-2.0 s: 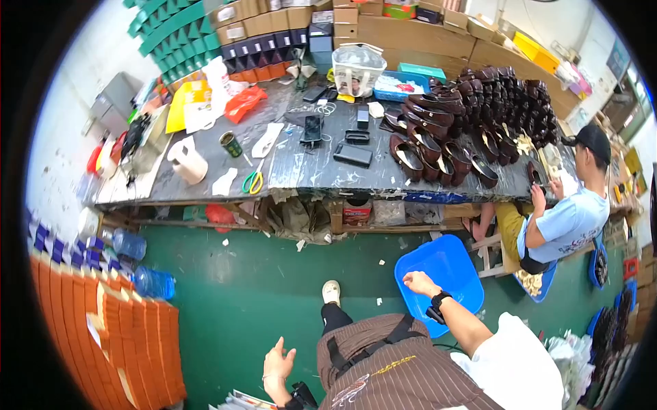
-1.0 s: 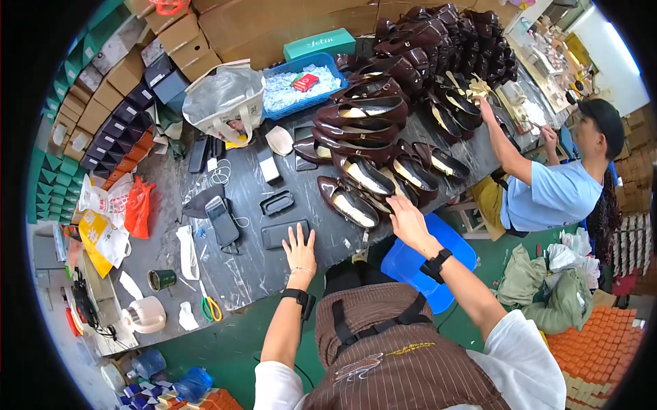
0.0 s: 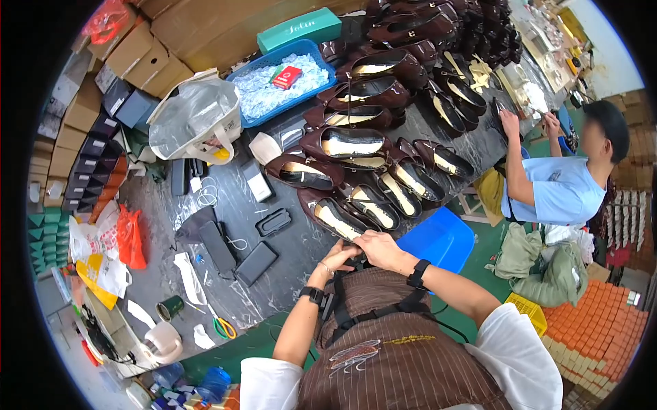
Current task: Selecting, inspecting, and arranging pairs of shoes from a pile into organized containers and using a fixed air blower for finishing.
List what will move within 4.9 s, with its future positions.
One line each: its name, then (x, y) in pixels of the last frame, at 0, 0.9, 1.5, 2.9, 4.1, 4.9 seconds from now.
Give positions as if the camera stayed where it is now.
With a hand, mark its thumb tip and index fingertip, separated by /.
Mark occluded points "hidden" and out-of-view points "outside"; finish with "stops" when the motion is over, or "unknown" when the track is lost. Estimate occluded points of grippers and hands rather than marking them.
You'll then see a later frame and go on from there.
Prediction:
burgundy flat shoe: (331, 215) (294, 268) (310, 259) (302, 260) (295, 242) (289, 241)
burgundy flat shoe: (304, 173) (298, 182) (309, 212) (309, 212) hidden hidden
burgundy flat shoe: (347, 143) (347, 143) (349, 146) (285, 221) (291, 262) (287, 261)
burgundy flat shoe: (370, 205) (370, 205) (370, 205) (370, 205) (354, 199) (344, 208)
left hand: (358, 248)/(350, 239) (303, 291)/(297, 282) (318, 280)/(304, 269) (338, 286)/(301, 274) (313, 284)/(308, 270) (306, 279)/(289, 267)
right hand: (369, 251)/(360, 242) (331, 209)/(331, 200) (377, 159)/(376, 155) (305, 274)/(307, 263) (392, 226)/(389, 220) (398, 231)/(401, 226)

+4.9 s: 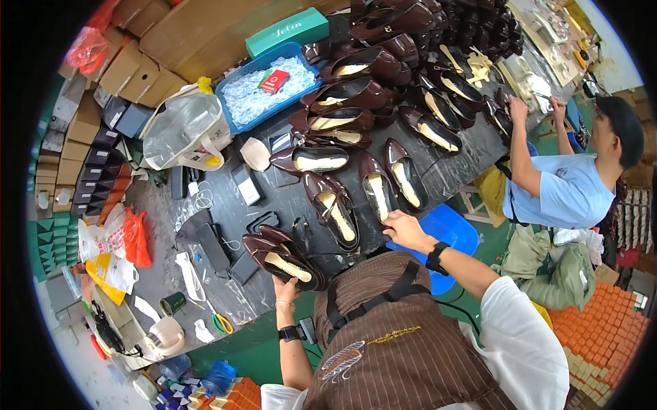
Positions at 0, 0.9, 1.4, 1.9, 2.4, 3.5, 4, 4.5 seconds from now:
burgundy flat shoe: (377, 190) (329, 203) (334, 204) (324, 197) (338, 203) (278, 217) stops
burgundy flat shoe: (406, 174) (406, 174) (401, 194) (269, 242) (291, 258) (265, 253) (267, 244) hidden
burgundy flat shoe: (311, 160) (311, 160) (311, 160) (311, 160) (311, 160) (316, 165) (204, 185) (258, 254)
left hand: (296, 279)/(281, 267) (333, 235)/(310, 218) (338, 238)/(322, 224) (275, 259)/(265, 249) (306, 279)/(283, 270) (293, 274)/(289, 264) (255, 265)/(259, 254) (275, 268)/(251, 263)
right hand: (387, 233)/(390, 228) (363, 232)/(360, 227) (413, 212)/(401, 213) (311, 257)/(312, 246) (355, 239)/(362, 214) (346, 184)/(346, 179) (245, 252)/(243, 244) (307, 170)/(299, 165)

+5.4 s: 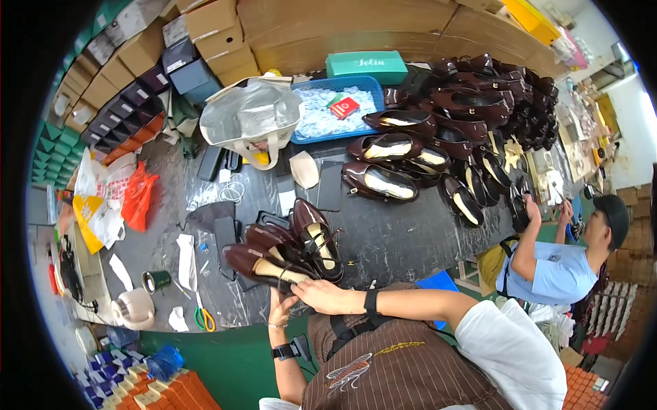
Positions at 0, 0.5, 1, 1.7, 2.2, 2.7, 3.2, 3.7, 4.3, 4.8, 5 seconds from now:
burgundy flat shoe: (267, 266) (281, 270) (270, 262) (273, 254) (273, 254) (273, 254) (273, 254) (273, 254) (264, 259) (268, 262) (258, 263)
burgundy flat shoe: (380, 182) (380, 182) (376, 183) (364, 222) (361, 228) (365, 225) (371, 222) stops
burgundy flat shoe: (385, 149) (380, 145) (429, 151) (429, 151) (432, 167) (411, 167) (348, 166) (319, 231) (406, 214) (453, 226) (467, 214)
left hand: (296, 299)/(282, 273) (289, 284)/(277, 269) (295, 284)/(276, 268) (296, 267)/(267, 261) (376, 242)/(369, 257) (355, 245)/(352, 233) (332, 293)/(331, 285) (296, 286)/(281, 279) (297, 284)/(283, 270) (293, 289)/(285, 276) (288, 285)/(285, 278)
right hand: (308, 297)/(298, 288) (409, 158)/(409, 156) (400, 204)/(402, 199) (376, 256)/(376, 249) (433, 188)/(432, 186) (387, 211)/(390, 203) (325, 231)/(331, 213) (341, 256)/(349, 235) (416, 255)/(411, 243) (447, 255)/(458, 243) (447, 236)/(455, 221)

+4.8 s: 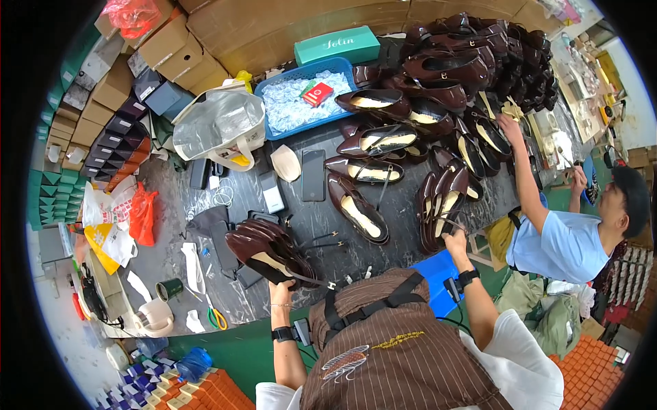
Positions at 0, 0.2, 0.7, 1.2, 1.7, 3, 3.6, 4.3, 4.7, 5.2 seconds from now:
burgundy flat shoe: (357, 208) (357, 208) (338, 220) (334, 213) (334, 216) hidden hidden hidden hidden hidden
burgundy flat shoe: (364, 169) (364, 169) (364, 169) (356, 174) (360, 175) (338, 219) (313, 234) (313, 228) stops
burgundy flat shoe: (378, 140) (378, 140) (378, 140) (378, 140) (378, 140) (378, 140) (372, 168) (523, 206) (519, 191) (448, 203)
left hand: (290, 282)/(282, 270) (285, 279)/(282, 272) (272, 269)/(238, 262) (356, 252)/(345, 231) (363, 270)/(373, 248) (340, 249)/(332, 250) (323, 262)/(322, 251) (397, 240)/(388, 222) (436, 209)/(423, 211) (378, 243)/(376, 243)
right hand: (447, 233)/(459, 219) (439, 215)/(446, 198) (357, 240)/(362, 233) (383, 199)/(382, 192) (376, 190)/(373, 190) (361, 237)/(356, 234) (390, 184)/(391, 183) (499, 224)/(505, 223) (486, 225)/(493, 222) (442, 233)/(457, 221)

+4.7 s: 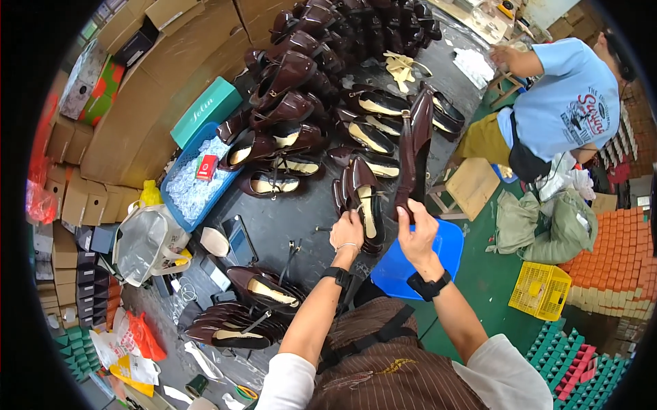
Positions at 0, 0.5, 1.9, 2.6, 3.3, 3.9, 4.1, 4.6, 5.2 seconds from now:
burgundy flat shoe: (414, 154) (357, 204) hidden (369, 178) stops
burgundy flat shoe: (246, 152) (246, 152) (241, 158) (271, 239) stops
burgundy flat shoe: (296, 136) (296, 136) (283, 142) (262, 194) (268, 288) (269, 284) (273, 276) hidden hidden
burgundy flat shoe: hidden hidden (286, 98) (286, 98) (286, 98) (270, 132) (256, 144) (261, 275) (256, 297)
left hand: (358, 211)/(350, 219) (321, 273)/(323, 272) (250, 158)/(260, 167) (286, 247)/(276, 248) (282, 306)/(266, 307) (287, 310)/(269, 304) (287, 305)/(268, 295) (291, 313)/(284, 312) (280, 321)/(278, 321)
right hand: (400, 208)/(406, 202) (372, 233)/(379, 215) (312, 156)/(296, 147) (284, 211)/(282, 202) (308, 239)/(304, 239) (278, 134)/(283, 124) (273, 160)/(265, 154) (293, 290)/(281, 278) (289, 303)/(277, 295)

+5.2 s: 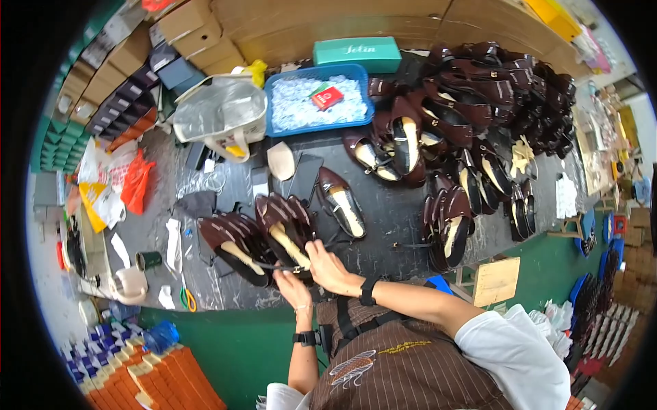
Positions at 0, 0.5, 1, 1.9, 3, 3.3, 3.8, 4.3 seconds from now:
burgundy flat shoe: (406, 138) (410, 132) (339, 182) (342, 199) (342, 199) (342, 199) hidden hidden
burgundy flat shoe: (370, 156) (370, 156) (370, 156) (356, 157) (270, 235) (266, 240) (272, 236) (272, 239)
burgundy flat shoe: hidden hidden (407, 162) (407, 162) (401, 161) (387, 168) (341, 175) (341, 193)
left hand: (287, 270)/(284, 267) (296, 272)/(278, 251) (293, 270)/(272, 252) (331, 227)/(337, 222) (282, 264)/(268, 256) (288, 271)/(266, 263) (297, 264)/(269, 260) (362, 242)/(359, 225)
right hand: (314, 263)/(311, 249) (417, 157)/(433, 145) (365, 198)/(365, 184) (377, 181)/(382, 177) (410, 184)/(412, 177) (387, 193)/(389, 190) (348, 223)/(348, 217) (400, 197)/(401, 192)

